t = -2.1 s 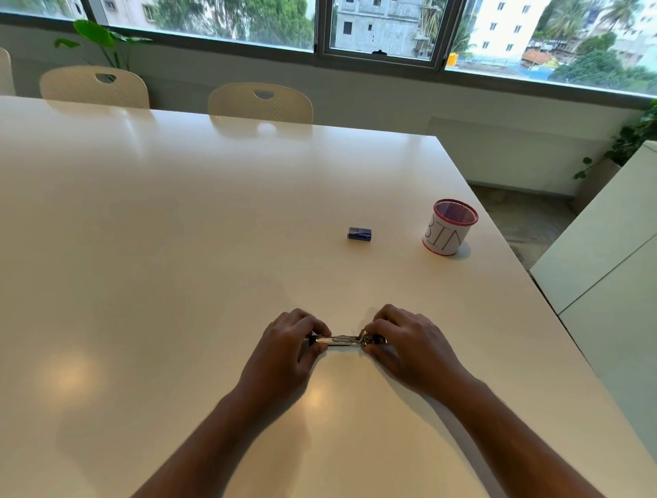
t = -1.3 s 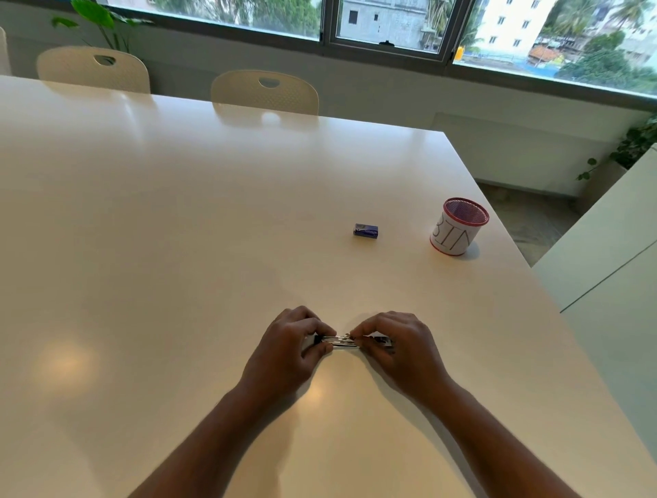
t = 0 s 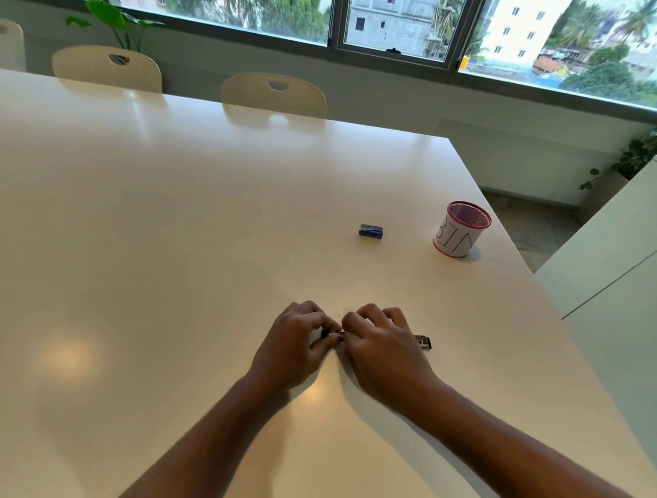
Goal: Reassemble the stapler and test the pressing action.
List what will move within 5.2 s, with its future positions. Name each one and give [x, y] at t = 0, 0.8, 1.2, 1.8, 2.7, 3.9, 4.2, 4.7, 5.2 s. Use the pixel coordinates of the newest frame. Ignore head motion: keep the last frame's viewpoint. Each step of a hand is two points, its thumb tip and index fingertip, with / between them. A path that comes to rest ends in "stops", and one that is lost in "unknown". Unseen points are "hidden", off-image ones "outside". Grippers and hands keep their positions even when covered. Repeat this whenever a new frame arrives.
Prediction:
small metal stapler with black ends: [341, 335] [355, 337] [353, 338] [345, 336] [357, 336] [358, 335] [357, 337] [348, 339] [354, 337]
right hand: [344, 350]/[344, 339] [363, 325]/[360, 325] [355, 331]/[363, 327] [350, 328]/[346, 322] [377, 328]/[378, 323] [379, 333]/[379, 323] [376, 334]/[379, 319] [355, 333]/[352, 330] [368, 339]/[360, 319]

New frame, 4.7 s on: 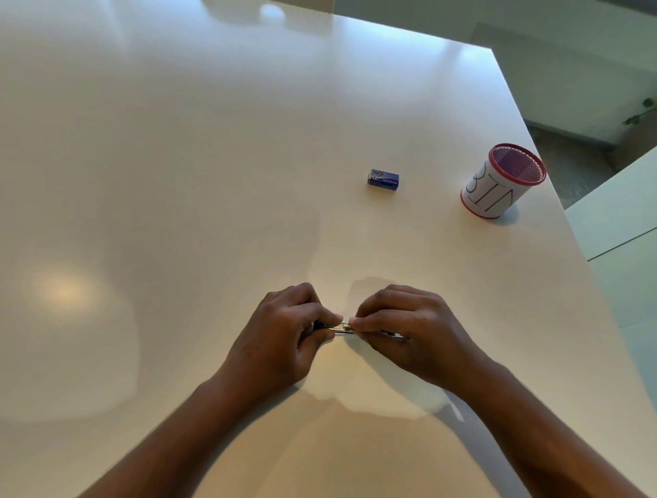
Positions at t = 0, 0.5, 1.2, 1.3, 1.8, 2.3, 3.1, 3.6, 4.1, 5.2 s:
small metal stapler with black ends: [347, 329] [354, 328] [344, 330] [342, 329] [338, 329] [341, 330] [356, 333] [365, 332] [367, 333] [348, 330]
left hand: [331, 337]/[340, 321] [333, 336]/[343, 315] [331, 334]/[327, 332] [330, 337]/[329, 324] [324, 340]/[334, 302] [327, 340]/[336, 304] [328, 333]/[350, 319] [323, 332]/[351, 326] [325, 332]/[352, 327] [330, 335]/[339, 293]
right hand: [357, 324]/[352, 319] [372, 332]/[363, 306] [360, 336]/[353, 329] [360, 338]/[353, 327] [365, 335]/[355, 328] [365, 333]/[358, 323] [377, 343]/[381, 310] [397, 344]/[403, 320] [408, 341]/[414, 327] [354, 335]/[369, 288]

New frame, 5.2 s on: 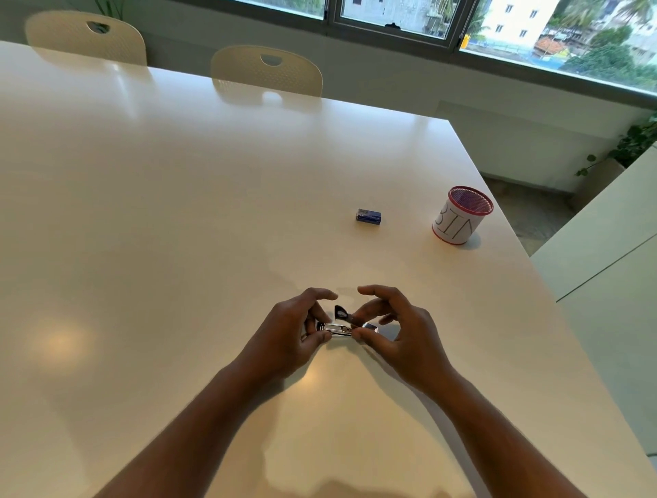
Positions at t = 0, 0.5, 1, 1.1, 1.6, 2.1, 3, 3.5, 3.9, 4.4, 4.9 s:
small metal stapler with black ends: [346, 327] [341, 327] [339, 328] [340, 327] [345, 331] [365, 326] [400, 325] stops
left hand: [332, 335]/[338, 297] [332, 336]/[334, 286] [330, 337]/[332, 283] [331, 337]/[333, 285] [330, 330]/[335, 323] [329, 336]/[352, 307] [386, 339]/[385, 300] [378, 333]/[382, 305] [373, 330]/[381, 302] stops
right hand: [351, 330]/[361, 290] [346, 333]/[345, 317] [341, 330]/[339, 323] [341, 331]/[341, 321] [346, 339]/[346, 311] [365, 341]/[368, 303] [427, 322]/[422, 317] [420, 322]/[418, 320] [419, 323]/[415, 320] [413, 332]/[414, 321] [414, 333]/[413, 323]

